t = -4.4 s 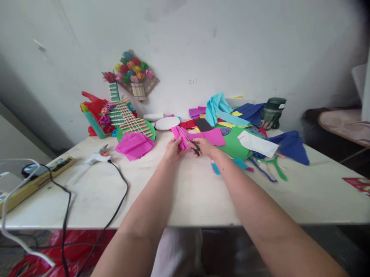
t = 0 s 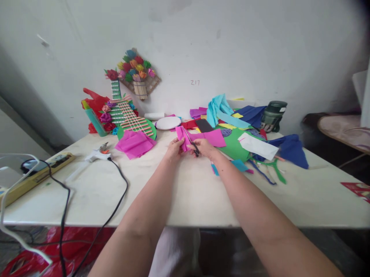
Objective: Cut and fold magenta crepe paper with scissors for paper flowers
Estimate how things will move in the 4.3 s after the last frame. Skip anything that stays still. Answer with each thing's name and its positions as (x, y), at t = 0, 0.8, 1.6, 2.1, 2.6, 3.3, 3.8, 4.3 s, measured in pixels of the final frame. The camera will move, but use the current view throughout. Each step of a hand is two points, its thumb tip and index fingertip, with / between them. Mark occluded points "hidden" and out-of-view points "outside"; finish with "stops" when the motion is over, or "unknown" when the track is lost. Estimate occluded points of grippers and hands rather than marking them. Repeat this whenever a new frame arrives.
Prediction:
left hand: (186, 138)/(185, 138) (186, 140)/(183, 139) (184, 142)/(180, 140) (182, 138)/(182, 138) (182, 135)/(180, 140) stops

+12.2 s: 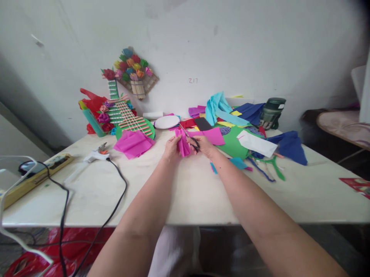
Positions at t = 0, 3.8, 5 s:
black-handled scissors: (191, 141) (214, 146) (214, 146)
right hand: (186, 140)/(190, 146) (191, 138)/(191, 141) (195, 138)/(196, 141)

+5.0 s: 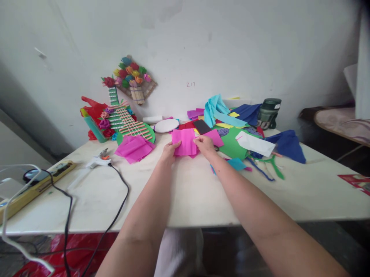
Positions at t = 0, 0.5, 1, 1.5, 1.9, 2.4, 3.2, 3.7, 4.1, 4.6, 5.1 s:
folded magenta crepe paper strip: (185, 142) (189, 143) (192, 144) (189, 142) (189, 142) (192, 138) (193, 141) (197, 140) (201, 139) (193, 141) (190, 145)
cut magenta crepe paper square: hidden hidden hidden hidden hidden (182, 148) (136, 144) (137, 148) stops
left hand: (183, 141)/(181, 140) (186, 141)/(185, 141) (187, 141)/(186, 145) (184, 141)/(184, 144) (184, 140)/(179, 146) (182, 140)/(179, 145) (135, 141)/(119, 146) (181, 145)/(176, 149) (187, 150)/(184, 152) (176, 144)/(169, 138) (175, 146)/(175, 141)
right hand: (195, 140)/(195, 143) (194, 136)/(194, 136) (200, 132)/(200, 135) (193, 138)/(197, 138) (192, 139)/(195, 138) (197, 137)/(197, 137) (199, 137)/(199, 138) unknown

